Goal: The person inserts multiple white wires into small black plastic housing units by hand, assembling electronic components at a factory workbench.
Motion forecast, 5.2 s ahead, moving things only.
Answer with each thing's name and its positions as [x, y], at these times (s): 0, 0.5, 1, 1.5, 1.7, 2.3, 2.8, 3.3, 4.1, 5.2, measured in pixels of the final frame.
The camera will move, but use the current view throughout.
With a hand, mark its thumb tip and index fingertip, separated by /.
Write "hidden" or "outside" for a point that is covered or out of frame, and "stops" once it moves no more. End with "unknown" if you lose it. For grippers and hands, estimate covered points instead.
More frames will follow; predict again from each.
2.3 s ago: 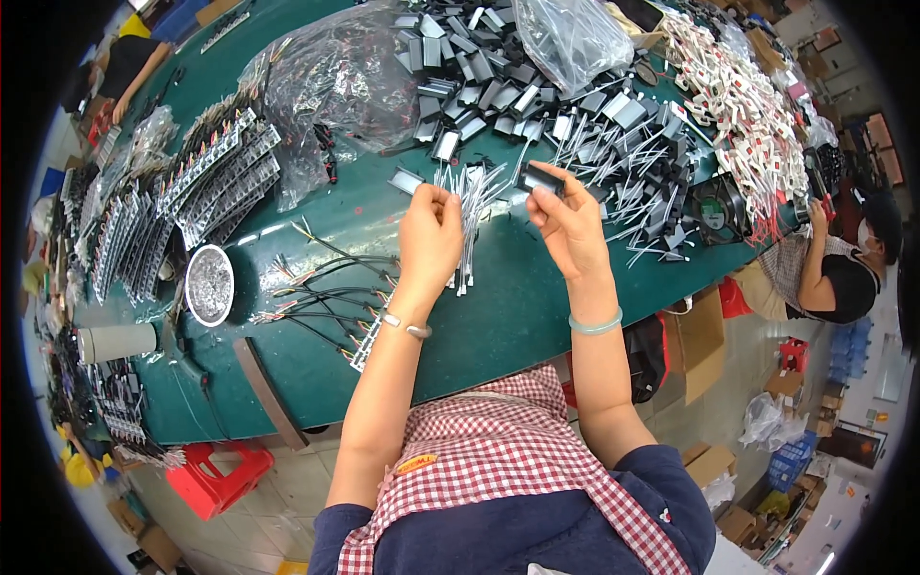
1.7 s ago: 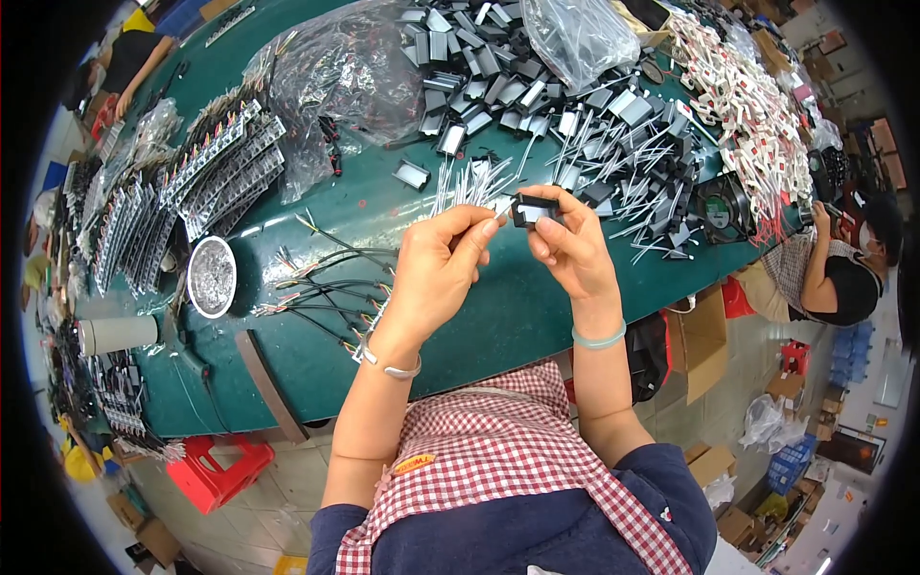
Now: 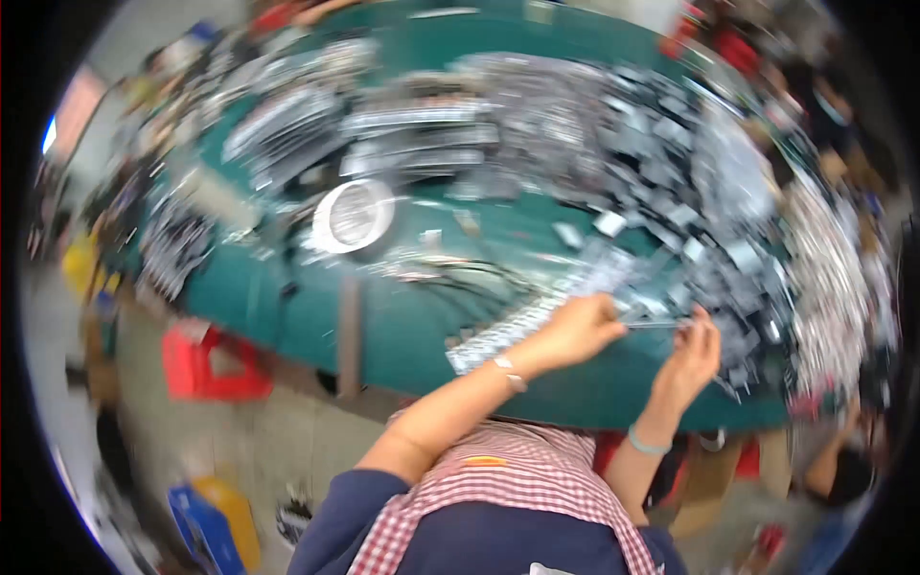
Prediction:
black plastic housing: [687, 325] [677, 342] hidden hidden hidden hidden hidden hidden hidden hidden
black plastic housing: [609, 224] [609, 224] [612, 231] [641, 220] [633, 255] [637, 272] [634, 270] [700, 334] hidden hidden
white wires: hidden [598, 261] [579, 292] [601, 260] [617, 261] [622, 279] [625, 283] [694, 321] hidden hidden
left hand: [631, 334]/[616, 329] [596, 291]/[585, 284] [590, 268]/[585, 275] [599, 261]/[597, 261] [616, 269]/[616, 262] [625, 285]/[621, 271] [624, 292]/[611, 293] [604, 288]/[594, 275] [584, 284]/[579, 285] [621, 266]/[628, 250]
right hand: [694, 326]/[690, 322] [672, 346]/[678, 333] [627, 238]/[627, 228] [661, 217]/[650, 206] [658, 241]/[646, 238] [646, 253]/[641, 268] [630, 286]/[631, 286] [727, 319]/[731, 316] [617, 246]/[637, 254] [683, 289]/[686, 253]

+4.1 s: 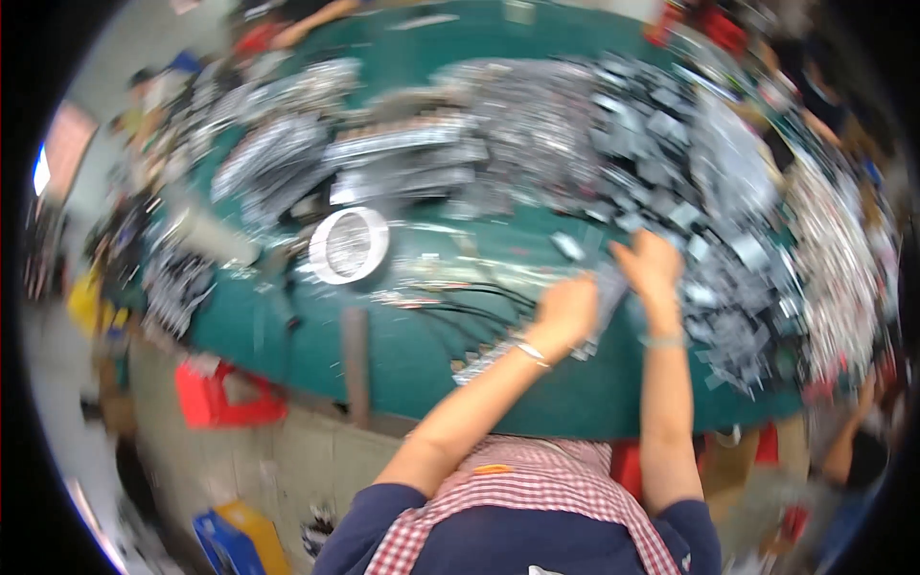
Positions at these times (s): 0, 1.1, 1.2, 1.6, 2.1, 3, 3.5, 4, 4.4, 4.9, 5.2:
black plastic housing: hidden [675, 276] [668, 281] [651, 307] [651, 315] [635, 314] [695, 311] [687, 308] hidden hidden hidden
black plastic housing: hidden hidden hidden hidden hidden hidden hidden hidden [687, 217] [661, 268] [660, 289]
white wires: hidden [623, 262] [638, 282] [641, 295] [639, 303] [631, 310] [707, 307] [670, 318] hidden hidden hidden
white wires: hidden hidden hidden hidden hidden hidden hidden [581, 261] [603, 255] [638, 267] [642, 296]
left hand: [584, 292]/[579, 292] [618, 276]/[624, 258] [630, 289]/[638, 276] [633, 297]/[642, 285] [632, 306]/[636, 297] [630, 317]/[614, 318] [624, 322]/[614, 315] [589, 294]/[578, 287] [603, 264]/[597, 269] [628, 276]/[638, 267] [635, 301]/[635, 294]
right hand: [614, 249]/[635, 254] [684, 292]/[684, 253] [683, 291]/[679, 255] [668, 297]/[651, 280] [663, 304]/[647, 296] [634, 314]/[638, 310] [738, 316]/[738, 315] [685, 304]/[691, 299] [682, 214]/[689, 220] [654, 280]/[679, 253] [678, 277]/[670, 266]

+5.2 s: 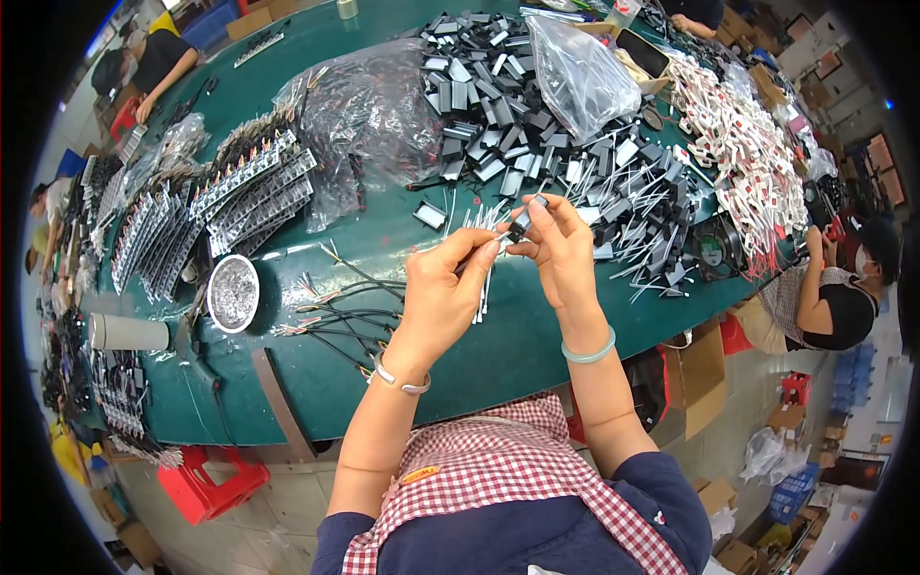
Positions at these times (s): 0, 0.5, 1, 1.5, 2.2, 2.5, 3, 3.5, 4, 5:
black plastic housing: [523, 224] [525, 236] [542, 240] [531, 240] [531, 246] [533, 249] [514, 248] [578, 216] [569, 224] hidden
white wires: [500, 239] [489, 242] [484, 257] [489, 255] [504, 248] [502, 251] [501, 262] [600, 196] [552, 242] hidden
white wires: hidden hidden hidden hidden hidden hidden hidden hidden [465, 233] [488, 205]
left hand: [493, 247]/[494, 240] [476, 238]/[477, 233] [443, 255]/[440, 247] [454, 242]/[449, 239] [493, 258]/[501, 244] [491, 261]/[492, 248] [507, 264]/[494, 266] [502, 230]/[488, 222] [470, 248]/[456, 245] [479, 218]/[483, 205]
right hand: [537, 205]/[527, 197] [534, 204]/[531, 219] [554, 219]/[546, 216] [539, 237]/[532, 217] [539, 242]/[527, 218] [522, 262]/[535, 213] [515, 261]/[522, 249] [632, 189]/[627, 189] [562, 225]/[566, 216] [506, 215]/[510, 183]

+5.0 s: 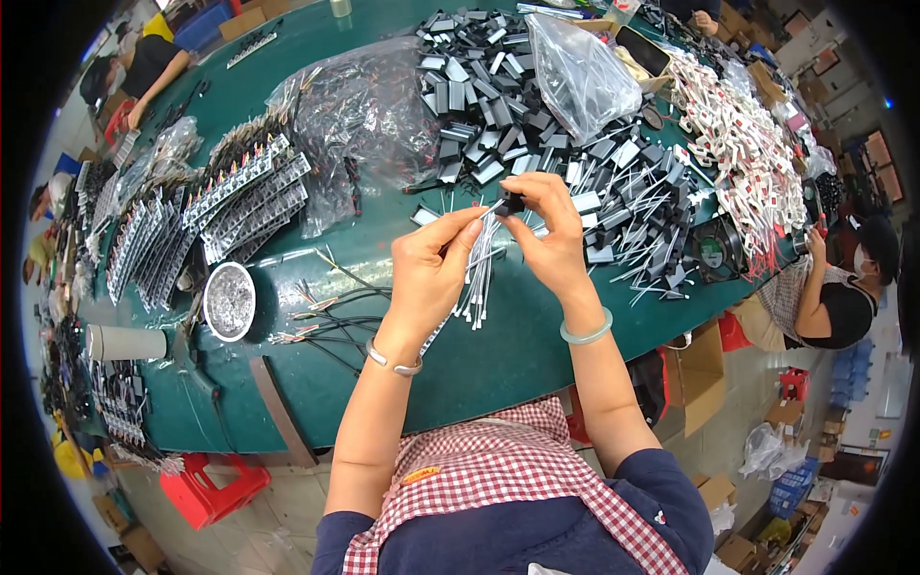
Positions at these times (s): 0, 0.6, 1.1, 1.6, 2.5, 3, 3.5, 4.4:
black plastic housing: [510, 203] [510, 222] [492, 243] [488, 253] hidden hidden hidden hidden
black plastic housing: hidden hidden hidden hidden [550, 160] [523, 186] [527, 234] [526, 244]
white wires: [487, 211] [484, 222] [478, 236] [523, 227] hidden hidden hidden hidden
white wires: hidden hidden hidden hidden [472, 239] [489, 216] [507, 235] [497, 237]
left hand: [478, 225]/[482, 211] [477, 236]/[478, 224] [482, 243]/[476, 247] [474, 254]/[471, 261] [475, 244]/[464, 246] [479, 225]/[485, 216] [499, 245]/[503, 236] [488, 243]/[490, 235]
right hand: [505, 220]/[509, 188] [512, 235]/[505, 205] [498, 252]/[491, 227] [558, 226]/[557, 218] [546, 172]/[558, 165] [544, 201]/[536, 196] [541, 233]/[530, 231] [557, 244]/[544, 243]

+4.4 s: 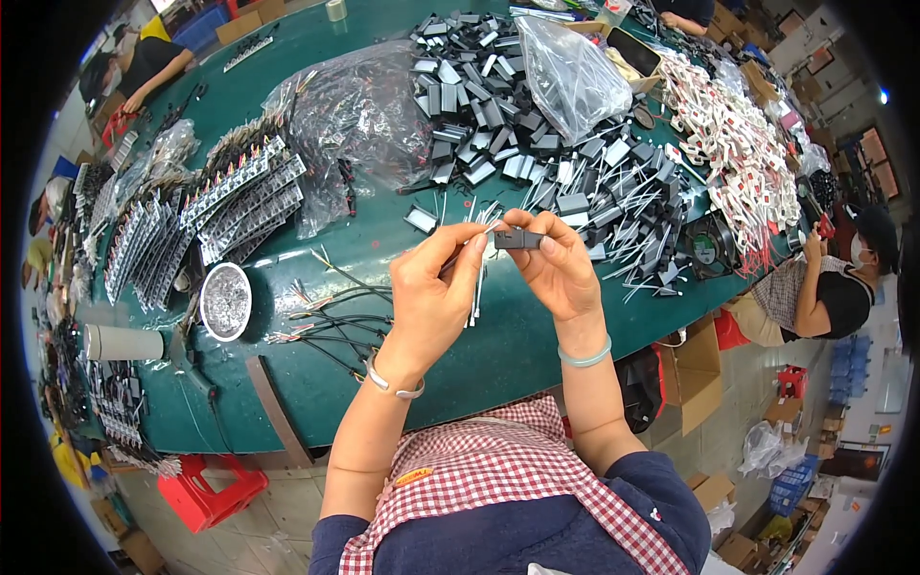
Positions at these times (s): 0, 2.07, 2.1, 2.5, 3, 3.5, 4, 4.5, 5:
black plastic housing: [517, 240] [497, 266] [494, 265] [571, 224] [567, 220] hidden hidden hidden hidden
black plastic housing: hidden hidden hidden hidden hidden [526, 166] [534, 202] [534, 210] [539, 216]
white wires: [489, 233] [488, 271] [485, 271] [576, 213] [550, 240] hidden hidden hidden hidden
white wires: hidden hidden hidden hidden [456, 236] [459, 210] [498, 217] [504, 223] [504, 229]
left hand: [479, 239]/[481, 231] [490, 285]/[481, 283] [492, 284]/[482, 282] [487, 265]/[474, 263] [461, 253]/[450, 252] [450, 226]/[452, 198] [489, 231]/[499, 213] [492, 236]/[499, 219] [496, 239]/[497, 225]
right hand: [548, 240]/[535, 239] [505, 282]/[510, 272] [501, 274]/[506, 266] [632, 197]/[625, 201] [553, 220]/[566, 209] [519, 175]/[529, 146] [548, 210]/[545, 175] [541, 226]/[548, 182] [520, 244]/[562, 193]

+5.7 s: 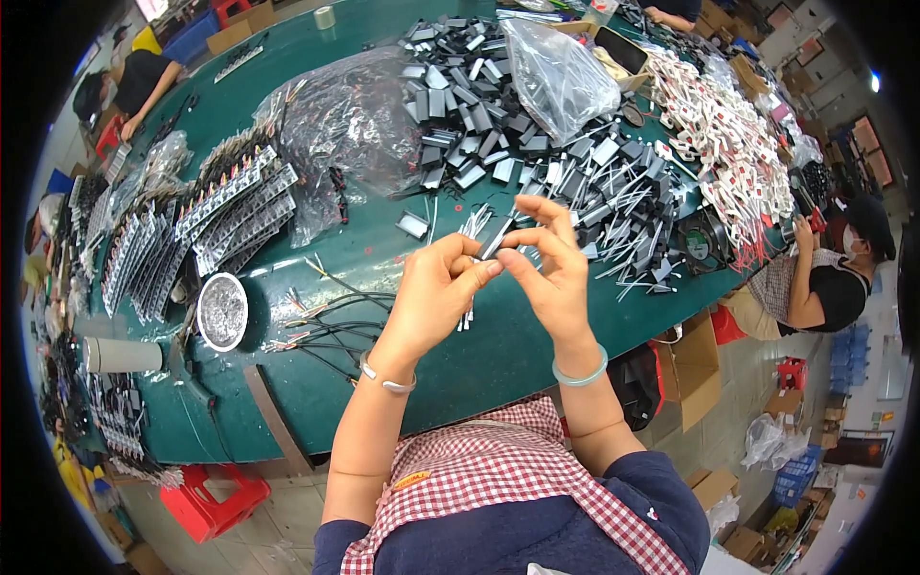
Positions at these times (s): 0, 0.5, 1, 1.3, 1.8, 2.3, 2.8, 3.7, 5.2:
black plastic housing: [497, 241] [561, 211] [559, 221] hidden hidden hidden hidden hidden hidden
black plastic housing: [503, 170] [503, 170] [503, 170] [501, 170] [505, 185] [510, 212] [514, 220] [523, 233] [580, 201]
white wires: [487, 254] [562, 200] [540, 238] hidden hidden hidden hidden hidden hidden
white wires: hidden hidden [449, 242] [441, 222] [462, 224] [484, 231] [488, 243] [492, 253] [571, 187]
left hand: [498, 264]/[489, 265] [481, 258]/[469, 241] [453, 257]/[443, 254] [443, 233]/[436, 236] [459, 237]/[464, 223] [479, 242]/[480, 235] [477, 250]/[480, 241] [482, 253]/[494, 265] [467, 253]/[448, 248]
right hand: [502, 260]/[505, 247] [628, 197]/[623, 193] [556, 220]/[565, 211] [490, 177]/[510, 166] [504, 193]/[504, 165] [530, 218]/[507, 181] [528, 233]/[517, 178] [535, 252]/[524, 191] [610, 184]/[613, 185]

